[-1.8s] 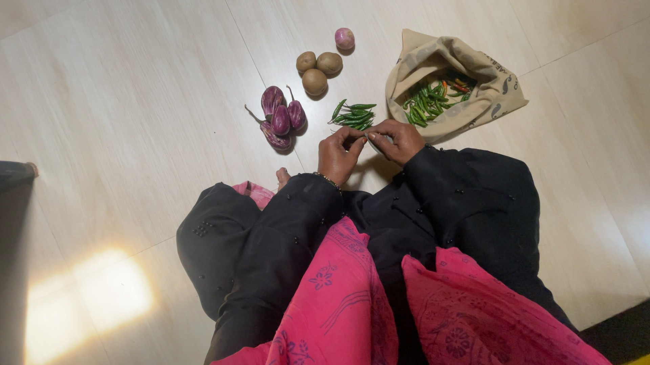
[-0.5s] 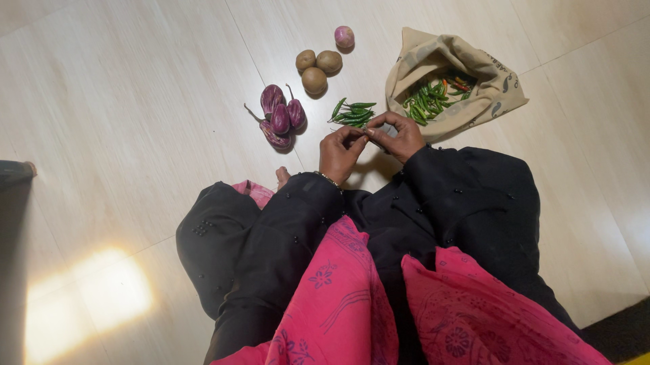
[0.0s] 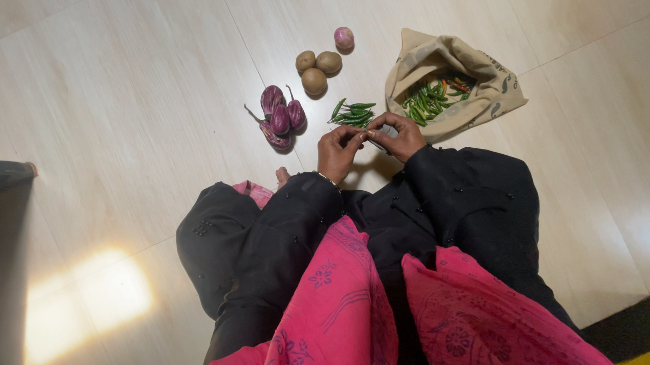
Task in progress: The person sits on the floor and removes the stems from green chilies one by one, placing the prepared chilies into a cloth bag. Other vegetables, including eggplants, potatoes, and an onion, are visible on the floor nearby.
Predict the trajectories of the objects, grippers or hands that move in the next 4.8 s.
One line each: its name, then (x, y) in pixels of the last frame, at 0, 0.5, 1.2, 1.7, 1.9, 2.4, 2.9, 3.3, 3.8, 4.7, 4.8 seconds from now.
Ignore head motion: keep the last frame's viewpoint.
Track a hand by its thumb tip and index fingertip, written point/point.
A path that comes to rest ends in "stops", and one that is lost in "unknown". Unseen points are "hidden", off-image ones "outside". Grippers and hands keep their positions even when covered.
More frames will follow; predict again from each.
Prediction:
left hand: (363, 135)/(364, 133) (360, 132)/(361, 136) (358, 131)/(360, 136) (359, 132)/(361, 138) (354, 128)/(356, 133) (356, 129)/(358, 136) (360, 132)/(363, 140) (348, 124)/(352, 129) (354, 127)/(355, 124) (360, 132)/(360, 133) (362, 134)/(361, 135)

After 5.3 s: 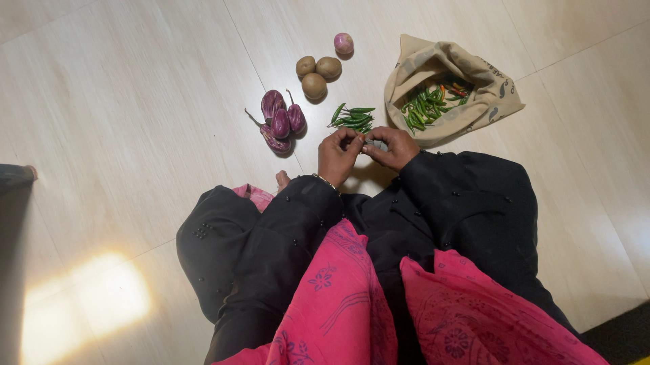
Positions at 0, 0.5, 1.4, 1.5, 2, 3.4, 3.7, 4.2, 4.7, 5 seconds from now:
small grey rag: (379, 145) (389, 129) (375, 139) (375, 141) (380, 138) (381, 137) (386, 137) (384, 137) (396, 126) (412, 114)
left hand: (361, 137)/(360, 138) (366, 145)/(365, 145) (360, 138)/(361, 138) (361, 140)/(362, 142) (364, 140)/(364, 133) (365, 150)/(363, 131) (359, 141)/(361, 131) (363, 142)/(361, 130) (355, 141)/(345, 117) (340, 135)/(324, 111)
right hand: (364, 150)/(366, 142) (380, 123)/(377, 116) (364, 145)/(359, 140) (365, 146)/(359, 140) (371, 132)/(367, 131) (366, 145)/(367, 136) (372, 140)/(371, 136) (368, 139)/(367, 134) (382, 128)/(383, 126) (371, 135)/(368, 129)

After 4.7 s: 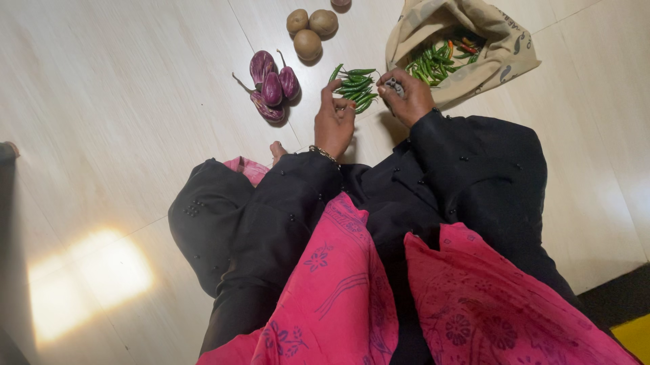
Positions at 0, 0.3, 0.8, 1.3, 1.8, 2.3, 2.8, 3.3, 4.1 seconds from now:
small grey rag: (394, 88) (411, 73) (442, 47) (453, 44) (464, 41) (474, 39) (461, 43) (449, 47) (388, 95)
long green chili: hidden hidden hidden hidden hidden hidden hidden (430, 47) (366, 105)
left hand: (350, 107)/(338, 80) (333, 100)/(315, 73) (340, 100)/(328, 78) (344, 100)/(344, 88) (348, 100)/(349, 92) (351, 103)/(352, 94) (353, 105)/(357, 98) (353, 105)/(357, 98) (362, 110)/(362, 108)
right hand: (379, 91)/(380, 88) (368, 99)/(364, 92) (443, 51)/(433, 43) (471, 60)/(466, 54) (473, 52)/(468, 46) (461, 37)/(461, 25) (444, 63)/(449, 51) (432, 46)/(432, 37) (376, 100)/(378, 83)

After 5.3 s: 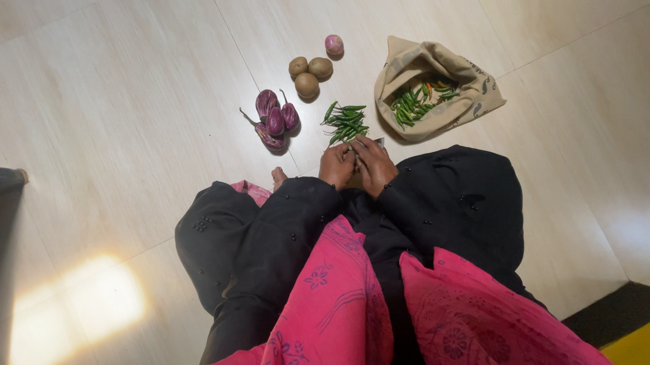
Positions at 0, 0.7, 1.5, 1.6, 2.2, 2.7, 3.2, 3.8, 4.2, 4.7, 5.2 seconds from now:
beige cloth bag: (435, 90) (435, 90) (435, 90) (435, 90) (435, 90) (435, 90) (437, 103) (430, 95) (434, 93) (426, 107) (436, 109)
long green chili: (351, 150) (368, 155) (366, 163) (365, 164) (363, 170) (367, 169) (373, 164) (376, 158) stops
left hand: (353, 152)/(358, 153) (364, 157)/(369, 152) (365, 163)/(368, 157) (366, 167)/(370, 162) (365, 174)/(367, 167) (369, 175)/(370, 170) (369, 176)/(369, 168) (371, 172)/(373, 163) stops
right hand: (362, 163)/(353, 141) (375, 155)/(365, 142) (379, 172)/(363, 158) (374, 167)/(362, 159) (372, 171)/(365, 165) (375, 169)/(368, 163) (408, 147)/(403, 131) (477, 86)/(474, 78) (464, 96)/(494, 87) (474, 87)/(479, 74) (475, 95)/(504, 76)

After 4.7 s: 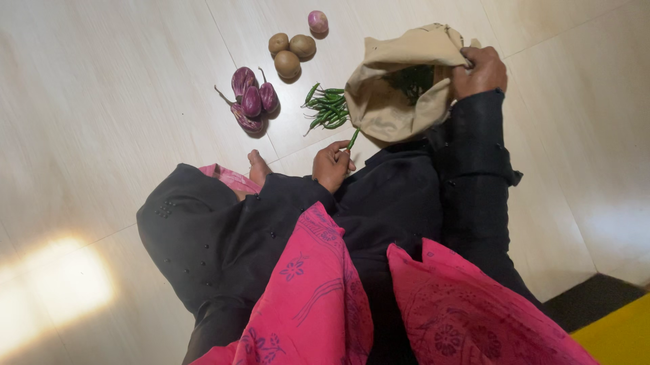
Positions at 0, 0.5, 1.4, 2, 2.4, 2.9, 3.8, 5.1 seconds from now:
beige cloth bag: (406, 83) (417, 86) (428, 77) (418, 82) stops
small grey rag: hidden hidden hidden hidden hidden hidden (375, 108) (346, 135)
long green chili: (353, 139) (352, 137) (353, 136) (349, 134) (350, 132) (351, 130) (339, 124) (338, 124)
left hand: (347, 151)/(350, 143) (344, 151)/(349, 142) (346, 149)/(350, 142) (344, 147)/(348, 140) (345, 146)/(349, 138) (346, 145)/(350, 137) (337, 135)/(340, 129) (334, 129)/(334, 126)
right hand: (458, 64)/(464, 50) (459, 74)/(491, 54) (453, 52)/(449, 31) (393, 107)/(394, 99) (372, 118)/(371, 119) (387, 92)/(391, 89) (384, 102)/(381, 90) (342, 138)/(339, 123)

